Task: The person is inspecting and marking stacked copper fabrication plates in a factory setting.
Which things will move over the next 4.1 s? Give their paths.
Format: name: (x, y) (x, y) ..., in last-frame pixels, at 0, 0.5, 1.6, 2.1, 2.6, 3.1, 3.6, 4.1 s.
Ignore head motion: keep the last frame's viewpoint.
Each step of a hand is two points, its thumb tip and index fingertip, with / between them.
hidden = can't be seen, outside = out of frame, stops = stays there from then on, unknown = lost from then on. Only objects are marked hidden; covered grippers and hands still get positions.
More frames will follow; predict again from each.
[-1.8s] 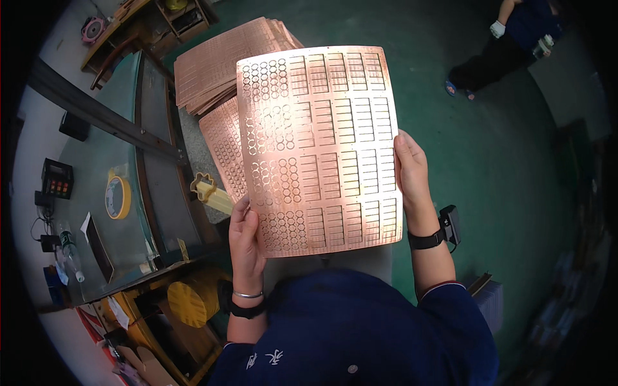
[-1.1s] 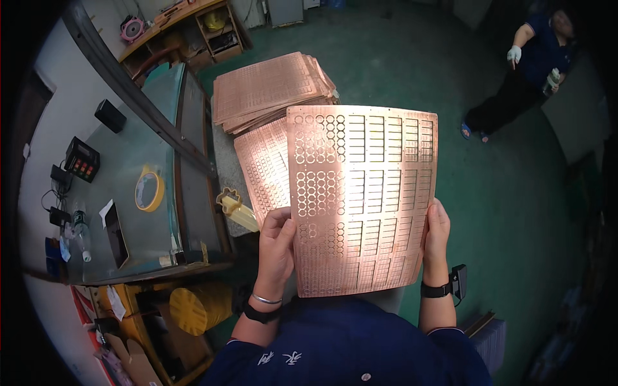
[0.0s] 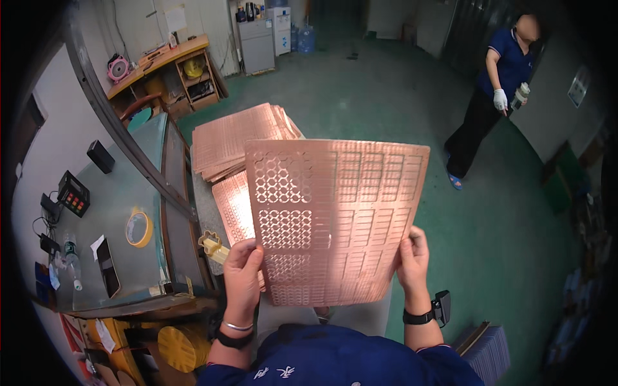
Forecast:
patterned copper plate: (333, 224) (338, 218) (350, 221) (350, 209) (391, 207) (448, 283) (447, 303) (427, 301)
white pen-shaped tool: hidden hidden hidden hidden hidden hidden outside (462, 323)
left hand: (257, 251)/(256, 242) (258, 234)/(258, 222) (293, 230)/(303, 224) (283, 227)/(286, 222) (340, 191)/(348, 184) (396, 251)/(398, 252) (411, 272)/(416, 275) (389, 277)/(395, 278)
right hand: (405, 239)/(401, 228) (404, 239)/(402, 225) (422, 221)/(417, 208) (443, 256)/(443, 241) (427, 351)/(435, 342) outside outside (455, 300)/(463, 294)

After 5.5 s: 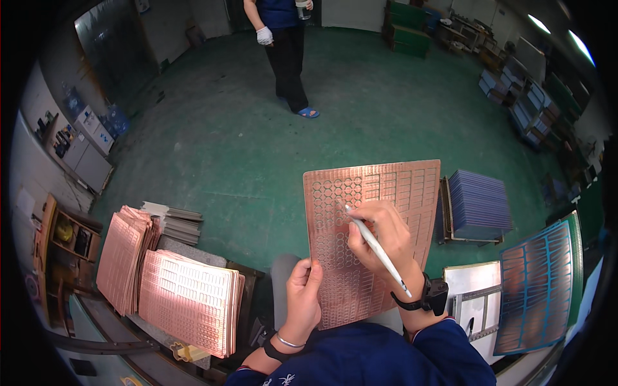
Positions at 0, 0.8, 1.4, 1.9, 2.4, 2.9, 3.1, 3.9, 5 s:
patterned copper plate: (367, 243) (367, 244) (366, 242) (366, 242) (366, 241) (365, 241) (365, 239) (361, 236) (330, 219)
white pen-shaped tool: (378, 250) (380, 251) (380, 251) (380, 249) (387, 243) (384, 241) (380, 242) (400, 244) (452, 236)
left hand: (317, 267)/(322, 261) (317, 268)/(323, 263) (317, 269)/(322, 263) (318, 269)/(322, 263) (318, 268)/(323, 262) (317, 268)/(321, 262) (316, 268)/(321, 263) (311, 261)/(316, 258) (276, 247)/(281, 245)
right hand: (354, 225)/(358, 212) (356, 226)/(359, 213) (356, 226)/(360, 213) (353, 225)/(357, 213) (355, 220)/(361, 211) (353, 219)/(358, 211) (349, 219)/(355, 212) (366, 224)/(370, 218) (438, 222)/(437, 217)

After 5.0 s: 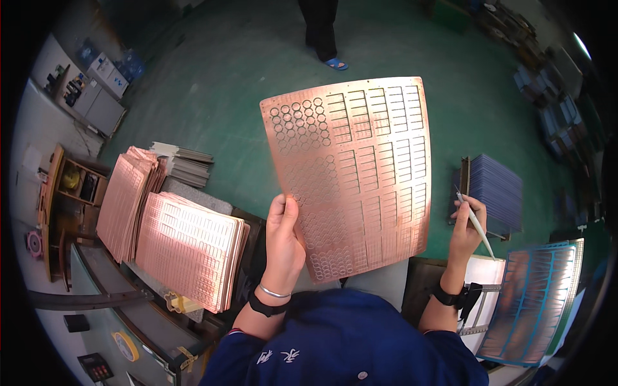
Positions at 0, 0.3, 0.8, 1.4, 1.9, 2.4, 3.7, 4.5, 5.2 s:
patterned copper plate: (354, 177) (345, 173) (343, 172) (343, 172) (349, 173) (351, 174) (361, 170) (355, 155) (314, 154)
white pen-shaped tool: (475, 222) (473, 223) (454, 203) (451, 186) (446, 183) (442, 185) (456, 196) (451, 191) (424, 170)
left hand: (289, 199)/(295, 197) (280, 196)/(288, 192) (274, 191)/(283, 187) (268, 188)/(278, 183) (270, 191)/(279, 186) (275, 190)/(284, 184) (291, 199)/(290, 177) (294, 206)/(288, 179) (286, 255)/(286, 223)
right hand: (465, 203)/(464, 197) (461, 201)/(459, 195) (445, 182)/(438, 171) (434, 163)/(416, 158) (429, 159)/(413, 153) (425, 164)/(419, 155) (440, 178)/(439, 164) (435, 181)/(438, 173) (403, 156)/(405, 146)

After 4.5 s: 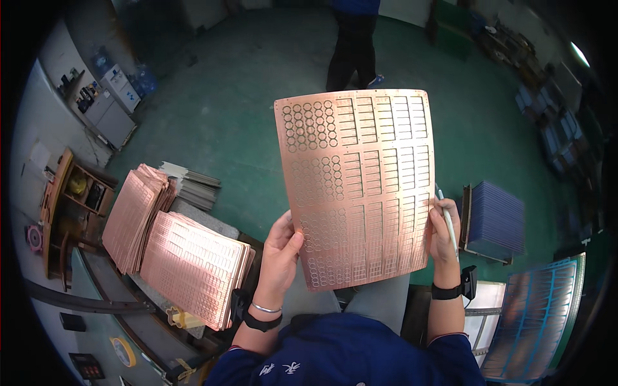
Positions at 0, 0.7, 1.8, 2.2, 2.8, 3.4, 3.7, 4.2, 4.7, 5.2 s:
patterned copper plate: (358, 188) (328, 181) (136, 223) (129, 222) (127, 216) stops
patterned copper plate: (191, 267) (191, 267) (191, 267) (191, 267) (191, 267) (184, 273) (177, 272) (194, 234) (206, 231) (215, 230)
white pen-shaped tool: (448, 220) (422, 202) (337, 200) (364, 197) (254, 259) (255, 266) (260, 254) (275, 178) (289, 188) (287, 195)
left hand: (300, 233)/(296, 208) (291, 278)/(291, 249) (147, 227)/(142, 230) (136, 212)/(138, 213) (181, 306)/(175, 301) (187, 307)/(182, 301) (174, 306)/(169, 297) (181, 291)/(175, 275) (192, 288)/(184, 272) (257, 361)/(258, 353)
right hand: (433, 212)/(436, 204) (403, 188)/(405, 179) (320, 199)/(319, 196) (349, 197)/(348, 194) (246, 253)/(236, 247) (249, 260)/(237, 255) (250, 249)/(238, 242) (249, 180)/(241, 182) (260, 182)/(253, 184) (259, 185)/(255, 185)

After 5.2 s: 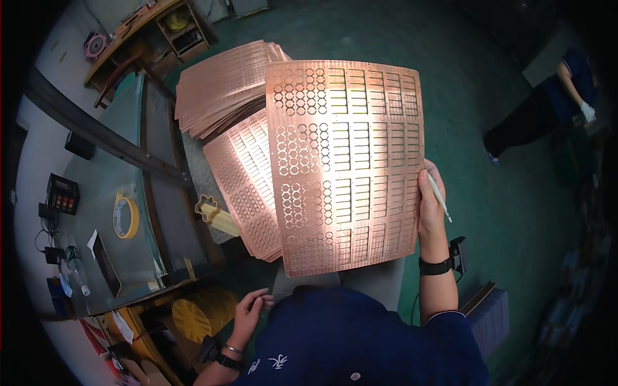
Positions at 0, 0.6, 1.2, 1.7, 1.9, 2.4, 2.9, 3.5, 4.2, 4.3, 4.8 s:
patterned copper plate: (347, 168) (346, 171) (348, 174) (352, 173) (354, 177) (362, 176) (365, 172) (367, 167) (407, 193) (413, 194) (415, 198)
white pen-shaped tool: (437, 195) (437, 199) (437, 203) (436, 199) (437, 202) (438, 203) (438, 207) (443, 213) (448, 231) (447, 234) (440, 240)
left hand: (260, 299)/(266, 291) (256, 353)/(257, 354) (253, 350)/(254, 350) (247, 348)/(248, 348) (247, 343)/(248, 343) (246, 330)/(246, 330) (247, 321)/(248, 321) (257, 300)/(258, 298) (305, 183)/(314, 177) (322, 187)/(327, 176) (332, 176)/(340, 172)
right hand: (425, 168)/(414, 161) (424, 173)/(413, 165) (424, 176)/(412, 169) (425, 175)/(412, 168) (426, 177)/(413, 169) (428, 177)/(417, 170) (426, 181)/(416, 172) (435, 186)/(426, 175) (445, 210)/(438, 198) (445, 213)/(439, 201) (444, 220)/(439, 207)

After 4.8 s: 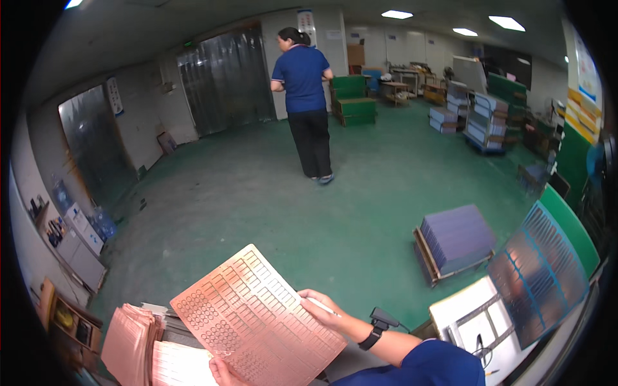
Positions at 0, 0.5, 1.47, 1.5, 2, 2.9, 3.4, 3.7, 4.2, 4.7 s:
patterned copper plate: (257, 323) (262, 318) (263, 317) (264, 318) (269, 326) (296, 322) (286, 314) (292, 323) (281, 316) (286, 322)
white pen-shaped tool: (323, 307) (327, 307) (329, 306) (330, 307) (337, 309) (364, 285) (367, 283) (335, 267) (359, 283) (366, 288)
left hand: (222, 358)/(228, 350) (219, 360)/(228, 349) (226, 365)/(230, 354) (226, 365)/(230, 354) (236, 364)/(234, 356) (255, 357)/(261, 355) (253, 358)/(251, 352) (252, 361)/(246, 354) (245, 362)/(238, 347) (254, 364)/(251, 352)
right hand: (304, 299)/(296, 296) (306, 302)/(298, 298) (308, 300)/(300, 297) (308, 301)/(300, 297) (314, 304)/(306, 301) (344, 277)/(336, 276) (345, 274)/(338, 271) (342, 275)/(337, 272) (341, 282)/(336, 276) (335, 284)/(322, 286)

